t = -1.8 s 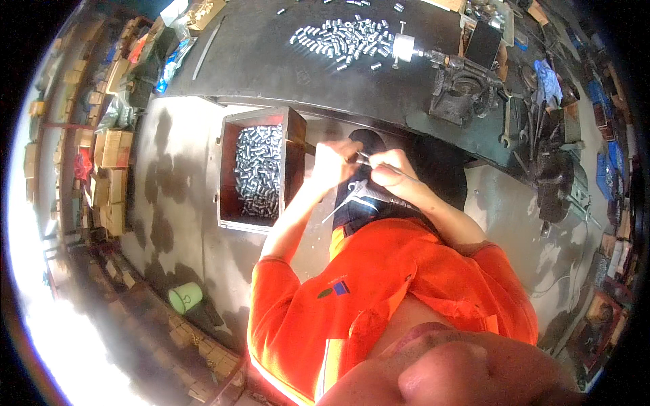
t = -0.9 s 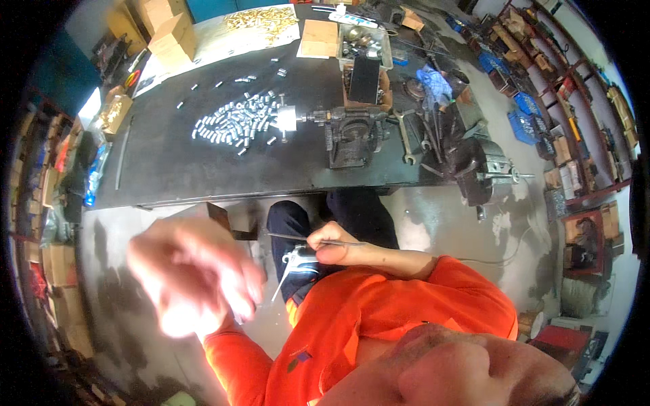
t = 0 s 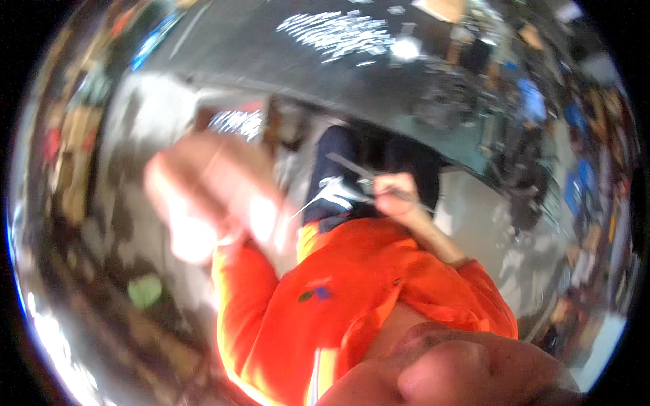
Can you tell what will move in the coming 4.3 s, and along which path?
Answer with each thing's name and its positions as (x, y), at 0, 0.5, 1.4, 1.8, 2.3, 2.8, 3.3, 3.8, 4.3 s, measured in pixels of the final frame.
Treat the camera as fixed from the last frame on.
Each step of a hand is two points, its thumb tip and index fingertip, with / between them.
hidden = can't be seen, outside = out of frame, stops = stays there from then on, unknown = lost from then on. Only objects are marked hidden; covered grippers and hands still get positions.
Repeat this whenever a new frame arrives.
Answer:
thin metal rod: (380, 184) (371, 185) (369, 184) (360, 172) (357, 172) (362, 165) (374, 179) (348, 161) (389, 159)
short metal plug gauge: hidden (358, 184) (356, 184) (343, 172) (340, 167) (347, 163) (359, 184) (335, 162) (377, 157)
small silver metal sleeve: hidden hidden hidden (299, 160) (330, 166) (336, 160) (309, 145) (325, 161) (319, 33)
left hand: (226, 212)/(249, 190) (224, 157)/(217, 158) (221, 157)/(218, 158) (306, 169)/(300, 158) (328, 171)/(332, 160) (347, 168)/(349, 161) (314, 149)/(313, 138) (330, 162)/(337, 148) (328, 42)/(323, 33)
right hand: (373, 206)/(384, 200) (368, 199)/(381, 197) (369, 200)/(380, 197) (356, 188)/(369, 185) (347, 187)/(359, 182) (354, 177)/(365, 178) (374, 199)/(388, 196) (345, 171)/(352, 173) (387, 175)/(400, 176)

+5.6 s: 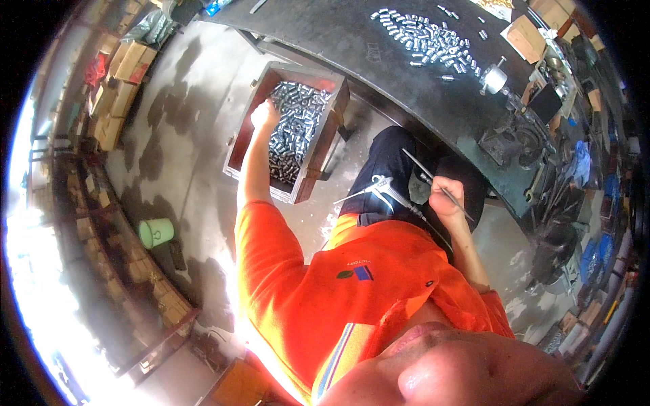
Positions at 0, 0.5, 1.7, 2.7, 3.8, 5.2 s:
thin metal rod: (438, 184) (434, 187) (423, 178) (434, 190) (432, 187) (425, 187)
short metal plug gauge: (427, 179) (424, 180) (409, 170) (419, 187) (418, 179) (412, 182)
small silver metal sleeve: hidden hidden (400, 164) (378, 137) (422, 37) hidden
left hand: (277, 109)/(270, 104) (278, 115)/(277, 107) (403, 172)/(410, 165) (380, 141)/(386, 131) (435, 48)/(430, 37) (247, 116)/(252, 115)
right hand: (435, 194)/(441, 197) (428, 197)/(437, 200) (409, 187)/(421, 188) (426, 207)/(439, 209) (427, 201)/(439, 202) (419, 204)/(431, 204)

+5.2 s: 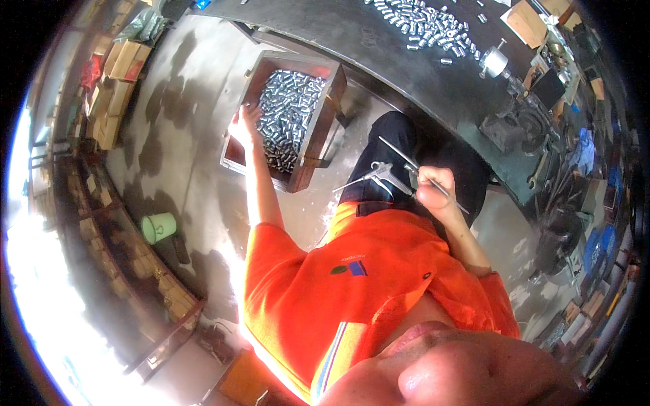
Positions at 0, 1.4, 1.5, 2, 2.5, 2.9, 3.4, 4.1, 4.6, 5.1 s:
thin metal rod: (425, 174) (432, 160) (437, 162) (422, 174) (449, 159) (446, 166) (434, 164) (435, 170) (425, 162) (420, 164)
short metal plug gauge: (411, 168) (417, 150) (424, 156) (405, 168) (436, 153) (432, 159) (421, 159) (422, 165) (411, 155) (407, 156)
small silver metal sleeve: hidden (402, 137) (385, 122) (372, 128) (399, 75) hidden hidden hidden hidden hidden
small silver metal sleeve: hidden hidden hidden hidden hidden hidden hidden hidden (387, 139) (399, 152)
left hand: (242, 106)/(248, 105) (403, 142)/(407, 139) (390, 130)/(394, 123) (377, 134)/(381, 122) (403, 78)/(404, 67) (361, 31)/(357, 21) (291, 99)/(285, 92) (291, 92)/(287, 91) (374, 128)/(388, 134) (397, 148)/(399, 150)
right hand: (419, 191)/(432, 191) (421, 172)/(434, 175) (428, 178)/(440, 181) (413, 183)/(425, 186) (441, 172)/(453, 178) (436, 180)/(451, 182) (427, 181)/(440, 182) (427, 183)/(439, 185) (417, 174)/(430, 176) (408, 174)/(417, 174)

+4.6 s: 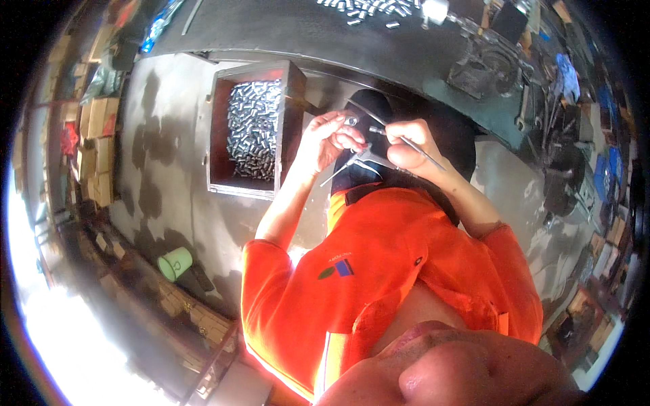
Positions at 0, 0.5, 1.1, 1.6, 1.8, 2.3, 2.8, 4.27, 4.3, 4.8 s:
thin metal rod: (396, 134) (391, 137) (406, 130) (393, 144) (376, 128) (422, 128) (415, 133) (393, 126) (392, 126) (390, 130)
short metal plug gauge: (379, 131) (376, 133) (391, 127) (370, 141) (381, 136) (407, 125) (401, 130) (374, 124) stops
small silver metal sleeve: (351, 122) (367, 131) (338, 110) (340, 124) (355, 127) outside hidden hidden hidden hidden
left hand: (335, 115)/(352, 117) (363, 128)/(367, 129) (346, 114)/(346, 107) (348, 126)/(349, 114) (361, 126)/(366, 113) outside (247, 116)/(243, 109) (360, 133)/(363, 119) (361, 133)/(364, 120) (370, 125)/(373, 124)
right hand: (391, 148)/(405, 147) (382, 151)/(391, 149) (402, 148)/(416, 148) (382, 155)/(392, 155) (375, 139)/(381, 140) (416, 144)/(433, 143) (406, 149)/(426, 147) (388, 142)/(400, 140) (387, 142)/(399, 140) (380, 145)/(391, 143)

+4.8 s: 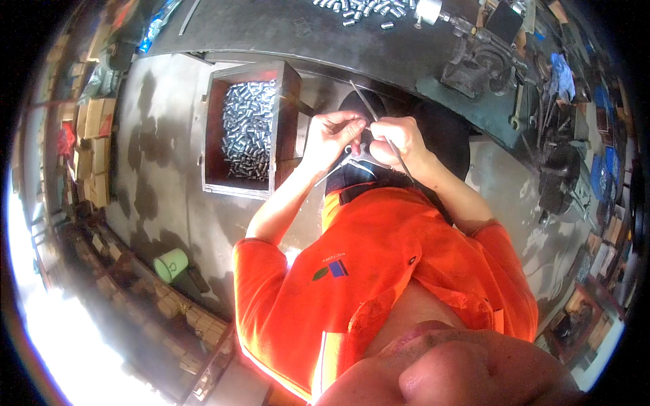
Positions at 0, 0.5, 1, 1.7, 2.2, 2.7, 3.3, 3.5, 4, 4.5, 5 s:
thin metal rod: (383, 129) (398, 132) (390, 144) (401, 135) (402, 137) (398, 136) (402, 138) (402, 139) (387, 136) (378, 139) (381, 132)
short metal plug gauge: (370, 127) (380, 127) (371, 146) (385, 134) (388, 136) (384, 135) (388, 137) (387, 137) (366, 133) (360, 138) (365, 131)
small silver metal sleeve: (362, 125) (329, 104) (329, 116) (351, 17) hidden hidden hidden hidden hidden hidden hidden
small silver metal sleeve: hidden hidden hidden hidden hidden hidden hidden (245, 135) (330, 125) (350, 137) (353, 126)
left hand: (363, 124)/(367, 124) (349, 103)/(347, 101) (340, 118)/(336, 108) (358, 22)/(348, 14) (256, 88)/(253, 79) (254, 125)/(244, 123) (249, 138)/(245, 136) (248, 133)/(241, 132) (317, 124)/(329, 119) (346, 127)/(351, 136) (356, 132)/(357, 122)
right hand: (373, 145)/(384, 142) (391, 144)/(404, 142) (383, 160)/(399, 158) (397, 150)/(411, 149) (399, 154)/(414, 150) (396, 153)/(409, 149) (400, 155)/(412, 151) (401, 155)/(411, 151) (381, 150)/(395, 147) (371, 153)/(378, 151) (370, 146)/(384, 144)

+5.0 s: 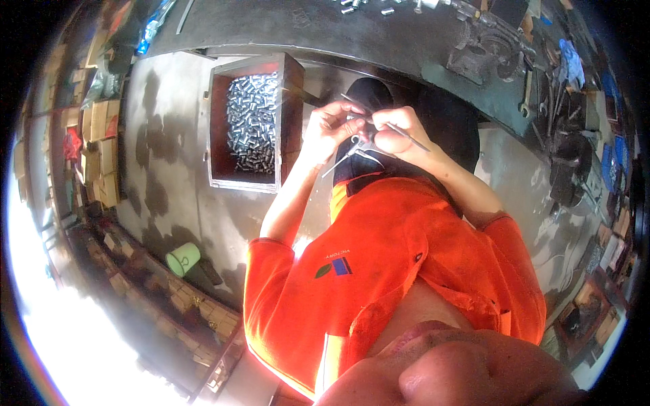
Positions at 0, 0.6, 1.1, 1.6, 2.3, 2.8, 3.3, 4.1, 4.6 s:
thin metal rod: (386, 122) (382, 140) (408, 127) (408, 129) (403, 132) (401, 130) (392, 129) (386, 129) (407, 132)
short metal plug gauge: (370, 121) (362, 140) (389, 129) (392, 127) (387, 131) (384, 131) (371, 126) (372, 130) (390, 132)
small silver metal sleeve: (357, 117) (328, 119) (319, 84) hidden hidden hidden hidden hidden hidden
small silver metal sleeve: hidden hidden hidden hidden hidden hidden (351, 127) (367, 131) (339, 107)
left hand: (360, 122)/(361, 112) (335, 120)/(335, 109) (326, 83)/(319, 75) (312, 17)/(308, 14) (263, 108)/(255, 100) (261, 100)/(264, 98) (342, 115)/(354, 128) (366, 122)/(368, 127) (344, 111)/(343, 102)
right hand: (376, 136)/(390, 133) (376, 153)/(387, 152) (405, 142)/(415, 143) (406, 146)/(419, 143) (401, 150)/(414, 146) (398, 146)/(409, 143) (383, 145)/(395, 142) (377, 145)/(389, 140) (403, 151)/(418, 148)

